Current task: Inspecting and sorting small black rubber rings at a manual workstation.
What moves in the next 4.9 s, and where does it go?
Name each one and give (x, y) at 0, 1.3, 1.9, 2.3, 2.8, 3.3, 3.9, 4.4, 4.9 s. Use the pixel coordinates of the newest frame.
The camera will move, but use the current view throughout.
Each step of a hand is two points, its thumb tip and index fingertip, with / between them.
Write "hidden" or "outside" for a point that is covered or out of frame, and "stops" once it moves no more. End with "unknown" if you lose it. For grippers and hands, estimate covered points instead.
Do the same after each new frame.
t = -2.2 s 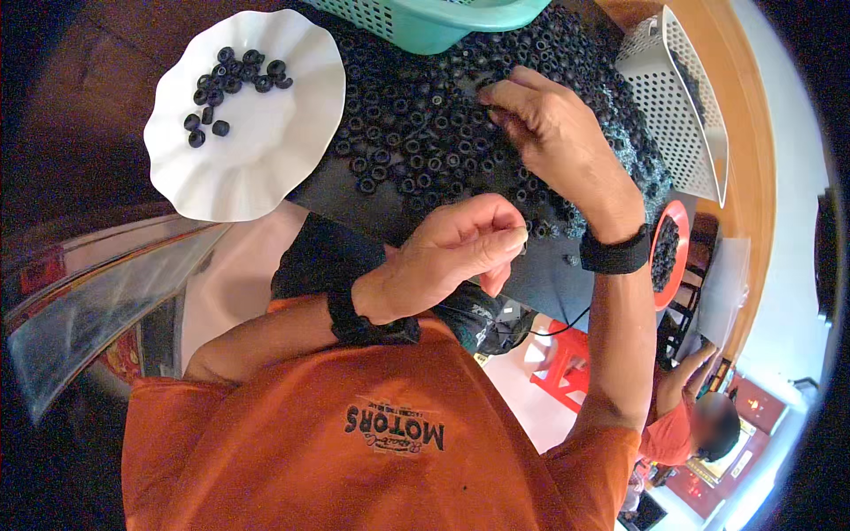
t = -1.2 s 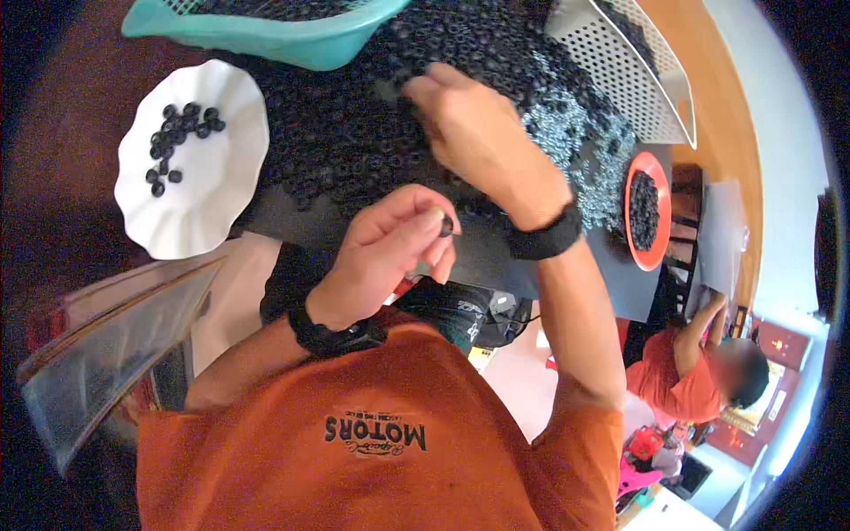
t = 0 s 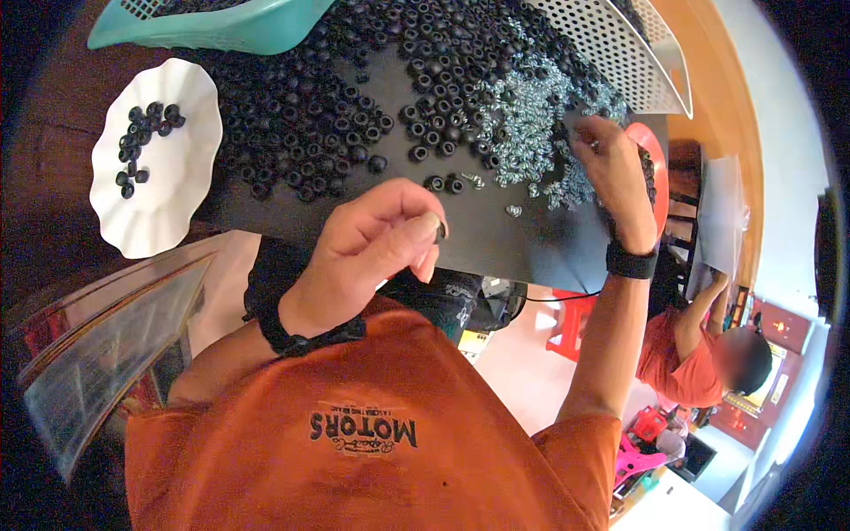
black ring-shaped cap: (440, 232) (437, 246) (419, 221) (429, 219) (435, 238) (422, 227) (431, 237) (445, 252) (443, 257)
small black rubber ring: hidden hidden hidden hidden (358, 61) (401, 126) (470, 241) (476, 265) (453, 264)
small silver metal spring: hidden (443, 240) (423, 217) hidden hidden hidden hidden hidden hidden
left hand: (427, 222)/(439, 232) (430, 227)/(441, 243) (420, 208)/(434, 226) (415, 207)/(435, 220) (418, 226)/(436, 237) (413, 213)/(429, 230) (419, 209)/(440, 246) (435, 226)/(447, 262) (435, 238)/(445, 257)
right hand: (581, 140)/(582, 125) (467, 242)/(470, 234) (417, 245)/(441, 231) (515, 348)/(509, 322) (392, 76)/(374, 65) (404, 81)/(393, 68) (469, 255)/(479, 237) (460, 281)/(481, 257) (439, 277)/(460, 253)

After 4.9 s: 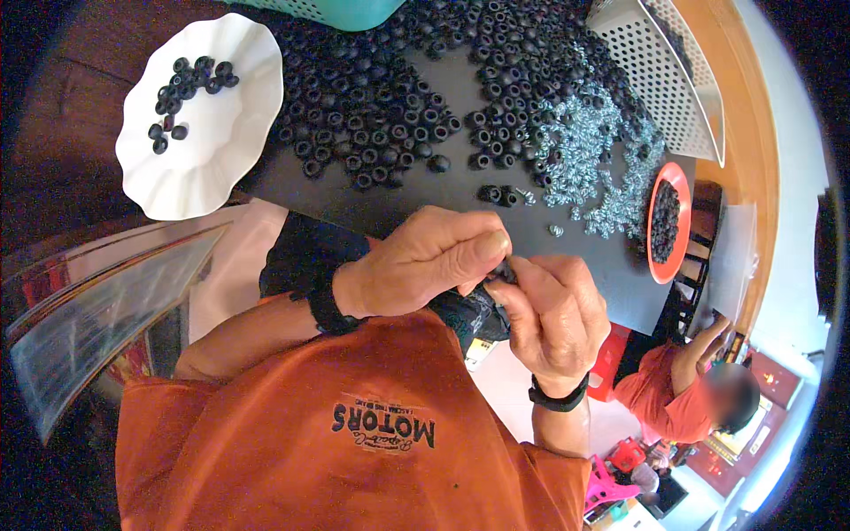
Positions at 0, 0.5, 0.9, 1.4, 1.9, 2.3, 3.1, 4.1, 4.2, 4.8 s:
black ring-shaped cap: (498, 267) (498, 263) (499, 267) (496, 285) hidden hidden hidden (499, 267) stops
left hand: (499, 248)/(495, 266) (496, 239)/(492, 270) (501, 246)/(488, 270) (501, 271)/(487, 277) (500, 280)/(472, 292) (500, 275)/(473, 293) (507, 248)/(482, 280) (506, 243)/(496, 272) stops
right hand: (489, 286)/(517, 265) (503, 283)/(521, 261) (497, 286)/(515, 273) (493, 301)/(514, 290) (480, 315)/(495, 246) (478, 308)/(492, 262) (487, 277)/(486, 254) (485, 286)/(514, 276) (487, 286)/(515, 276) (476, 283)/(502, 263)

